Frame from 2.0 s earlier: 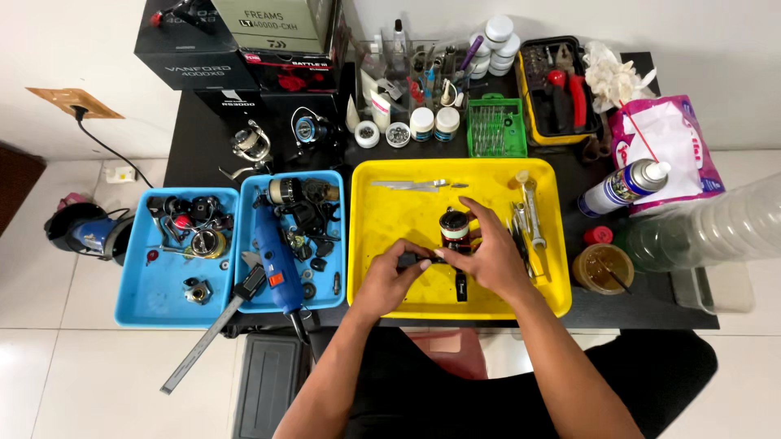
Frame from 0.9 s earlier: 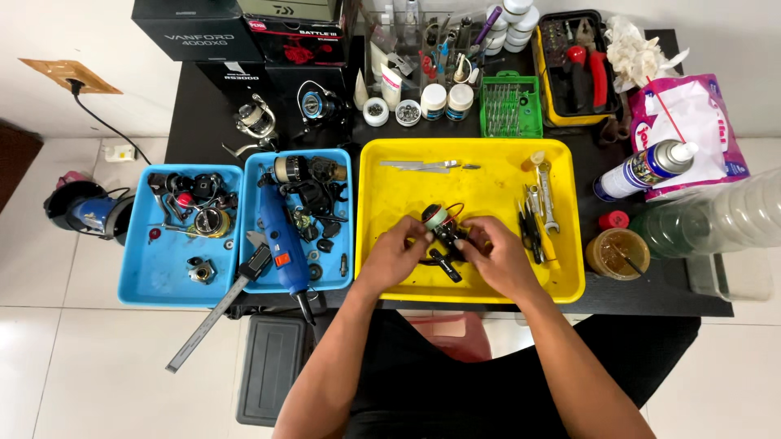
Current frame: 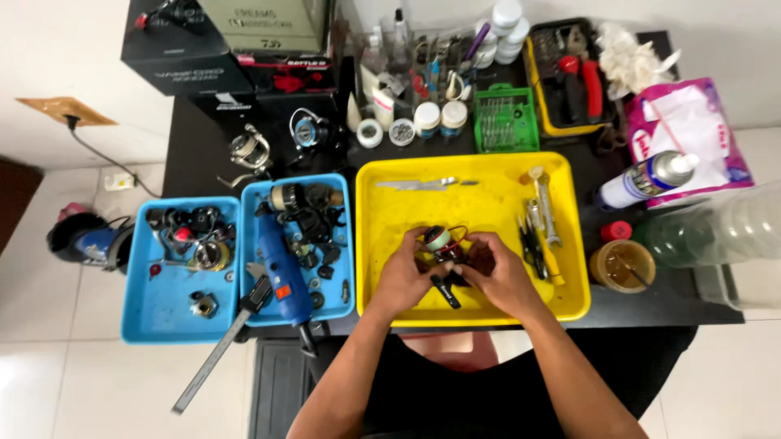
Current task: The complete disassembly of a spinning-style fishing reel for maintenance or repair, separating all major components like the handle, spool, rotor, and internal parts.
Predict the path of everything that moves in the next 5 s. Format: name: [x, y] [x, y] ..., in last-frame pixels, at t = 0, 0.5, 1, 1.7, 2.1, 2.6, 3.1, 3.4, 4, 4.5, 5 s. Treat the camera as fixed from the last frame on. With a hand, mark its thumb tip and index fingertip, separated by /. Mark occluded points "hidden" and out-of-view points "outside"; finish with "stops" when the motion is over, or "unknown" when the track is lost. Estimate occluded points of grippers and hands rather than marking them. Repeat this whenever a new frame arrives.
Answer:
black spinning reel body with red bail: [447, 259] [461, 267] [464, 250] [465, 253] [503, 232] [488, 237] [488, 238] [486, 234] [478, 241] [496, 229] [468, 226]
black reel crank handle: [422, 261] [427, 268] [418, 240] [431, 253] [459, 252] [455, 264] [446, 259] [452, 266] [434, 248] [407, 250] [405, 208]
black spool with pale green line: [438, 240] [456, 249] [466, 217] [468, 219] [504, 190] [490, 200] [484, 205] [484, 199] [476, 210] [498, 197] [467, 199]
small black drag knob: [434, 234] [454, 240] [466, 206] [468, 209] [504, 178] [490, 187] [484, 194] [484, 188] [476, 200] [498, 187] [466, 189]
left hand: [454, 269]/[428, 231] [455, 281]/[441, 229] [427, 242]/[404, 216] [413, 221]/[431, 249] [449, 255]/[448, 257] [439, 291]/[446, 280] [424, 270]/[430, 254] [442, 296]/[444, 283] [409, 237]/[413, 224] [388, 219]/[388, 213] [403, 213]/[405, 200]
right hand: [455, 272]/[466, 241] [456, 288]/[462, 234] [459, 248]/[459, 220] [452, 231]/[451, 239] [495, 205]/[477, 207] [479, 213]/[470, 221] [473, 217]/[466, 218] [475, 211]/[463, 218] [469, 234]/[457, 226] [491, 214]/[468, 214] [448, 231]/[453, 220]

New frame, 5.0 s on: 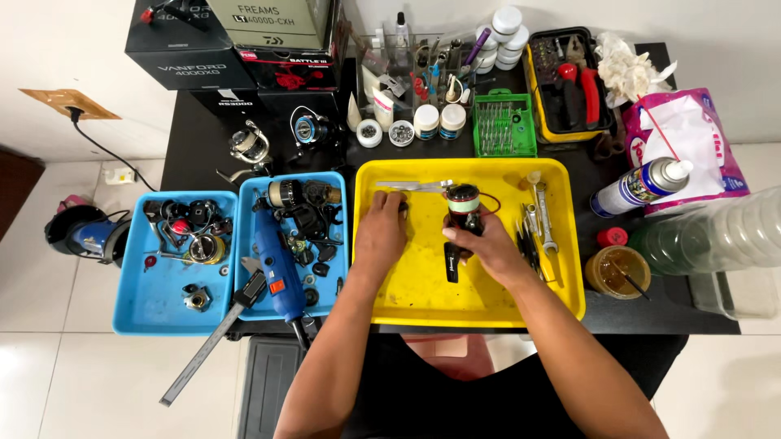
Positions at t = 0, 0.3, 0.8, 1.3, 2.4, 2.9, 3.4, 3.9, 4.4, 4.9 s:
black spinning reel body with red bail: [463, 228] [464, 226] [428, 225] [411, 228] [415, 237] [414, 238] [425, 230] [428, 235] [425, 235] [421, 231]
black spool with pale green line: [463, 201] [470, 196] [441, 201] [442, 223] [441, 239] [441, 240] [451, 233] [453, 238] [454, 235] [450, 228]
small black drag knob: [463, 191] [472, 186] [445, 191] [456, 221] [454, 238] [454, 238] [464, 230] [466, 237] [467, 235] [462, 227]
left hand: [399, 214]/[402, 201] [433, 238]/[434, 202] [419, 220]/[427, 200] [429, 244]/[423, 213] [428, 249]/[426, 227] [432, 250]/[429, 227] [445, 244]/[440, 220] stops
right hand: [442, 232]/[448, 222] [457, 222]/[457, 211] [464, 237]/[443, 199] [460, 223]/[455, 211] [460, 235]/[456, 236] [462, 235]/[455, 237] [468, 231]/[466, 232] [470, 236]/[465, 236] [468, 237]/[465, 222] [473, 226]/[469, 225]

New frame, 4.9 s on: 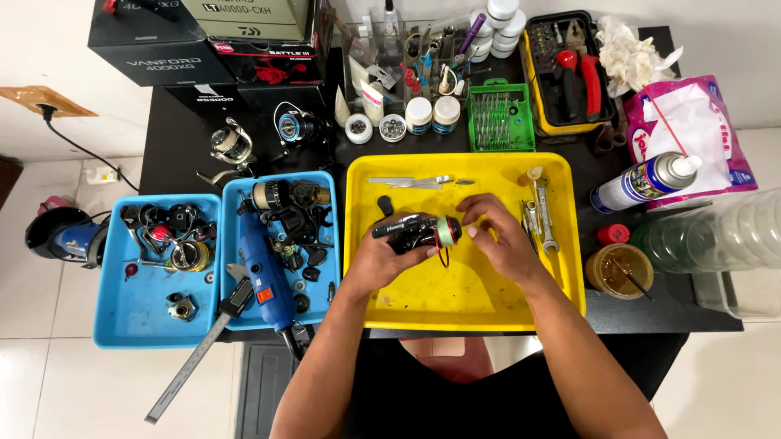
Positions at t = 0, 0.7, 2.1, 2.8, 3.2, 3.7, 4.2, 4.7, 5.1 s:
right hand: [469, 227]/[465, 225] [462, 235]/[461, 226] [468, 232]/[468, 229] [468, 232]/[463, 221] [462, 234]/[460, 203] [453, 242]/[450, 211] [465, 235]/[462, 224] [466, 231]/[465, 218] [468, 229]/[465, 216]

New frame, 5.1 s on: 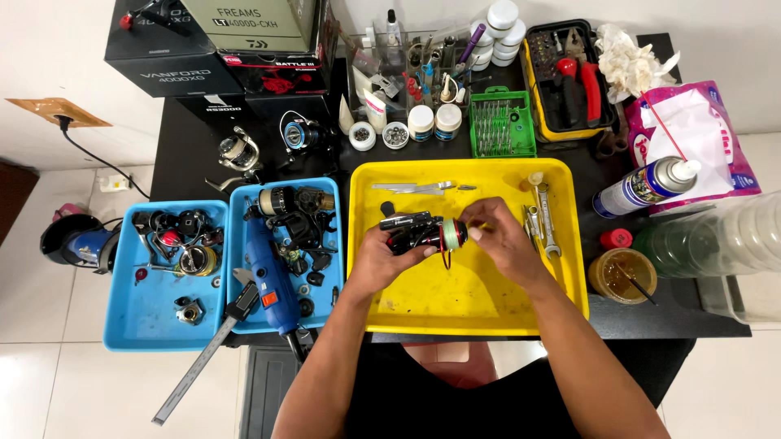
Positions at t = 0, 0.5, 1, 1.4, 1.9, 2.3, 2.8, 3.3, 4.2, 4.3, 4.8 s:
black spinning reel body with red bail: [420, 234] [422, 233] [397, 235] [385, 258] [386, 275] [391, 273] [408, 268] [395, 268] [412, 240] [412, 238] [403, 230]
black spool with pale green line: [450, 234] [456, 233] [485, 214] [499, 210] [490, 213] [505, 229] [488, 240] [448, 238] [436, 240] stops
small black drag knob: [464, 232] [471, 229] hidden hidden hidden hidden [488, 238] [473, 229] [476, 230] [475, 229] [479, 211]
left hand: [433, 248]/[428, 223] [434, 244]/[427, 219] [396, 233]/[395, 212] [373, 254]/[387, 226] [368, 281]/[390, 242] [373, 275]/[392, 242] [393, 265]/[412, 244] [377, 261]/[396, 239] [399, 218]/[409, 213] [404, 217]/[413, 213] [392, 212]/[401, 208]
right hand: [469, 231]/[466, 219] [458, 236]/[455, 214] [504, 190]/[484, 212] [521, 192]/[483, 209] [514, 194]/[482, 213] [525, 203]/[498, 212] [505, 206]/[462, 228] [449, 225]/[455, 220] [487, 213]/[462, 220] [486, 211]/[462, 218] [482, 206]/[461, 197]

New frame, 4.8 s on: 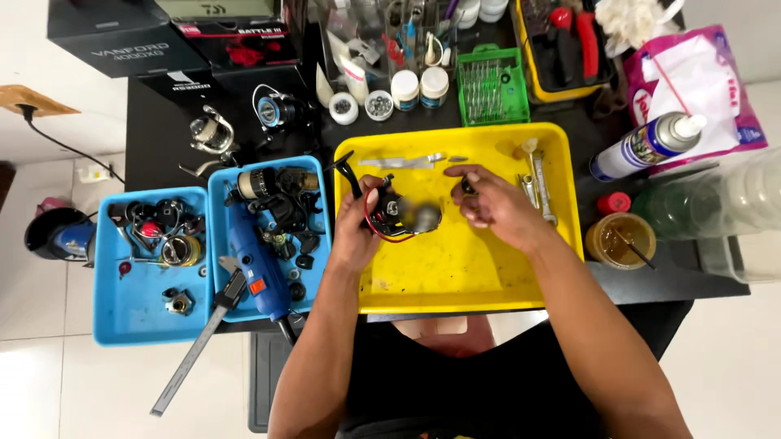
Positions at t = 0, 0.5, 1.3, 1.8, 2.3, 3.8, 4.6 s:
black spinning reel body with red bail: [388, 211] [382, 218] [370, 223] [374, 231] [378, 247] [376, 224] [399, 210]
black spool with pale green line: [426, 218] [426, 218] [420, 219] [435, 227] [430, 231] [447, 196] [432, 202]
left hand: [376, 193]/[385, 188] [370, 203]/[382, 194] [354, 205]/[375, 193] [359, 216]/[378, 202] [367, 230]/[392, 217] [359, 206]/[376, 194] [388, 185]/[392, 199]
right hand: [472, 180]/[450, 171] [463, 189]/[455, 189] [418, 235]/[420, 203] [414, 239]/[424, 197] [411, 247]/[422, 200] [431, 210]/[450, 179] [424, 221]/[430, 176]

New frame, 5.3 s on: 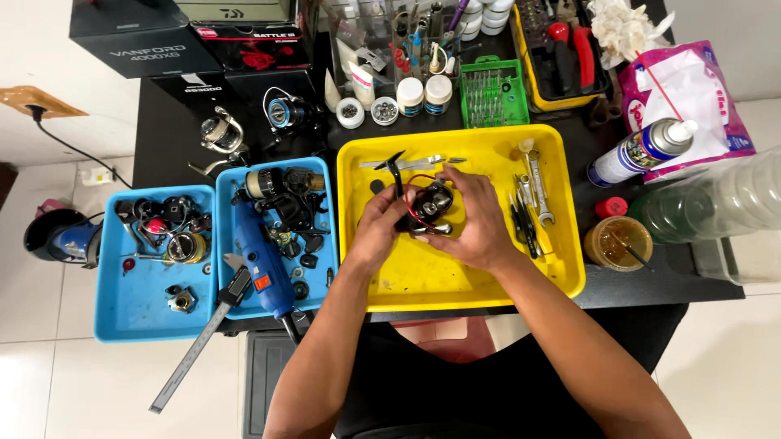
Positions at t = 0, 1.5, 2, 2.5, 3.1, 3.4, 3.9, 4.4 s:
black spinning reel body with red bail: [423, 207] [417, 203] [418, 203] [424, 208] [443, 223] [440, 224] [436, 221] [433, 223]
left hand: [412, 193]/[419, 186] [424, 212]/[409, 180] [426, 214]/[409, 172] [434, 216]/[420, 182] [440, 251]/[452, 219] [432, 254]/[456, 222] [428, 249]/[447, 219] [434, 240]/[441, 216]
right hand: [418, 238]/[444, 164] [452, 208]/[449, 194] [462, 208]/[456, 189] [468, 206]/[454, 175] [478, 223]/[468, 174] [484, 226]/[470, 174] [477, 224]/[475, 207] [475, 219]/[474, 209]

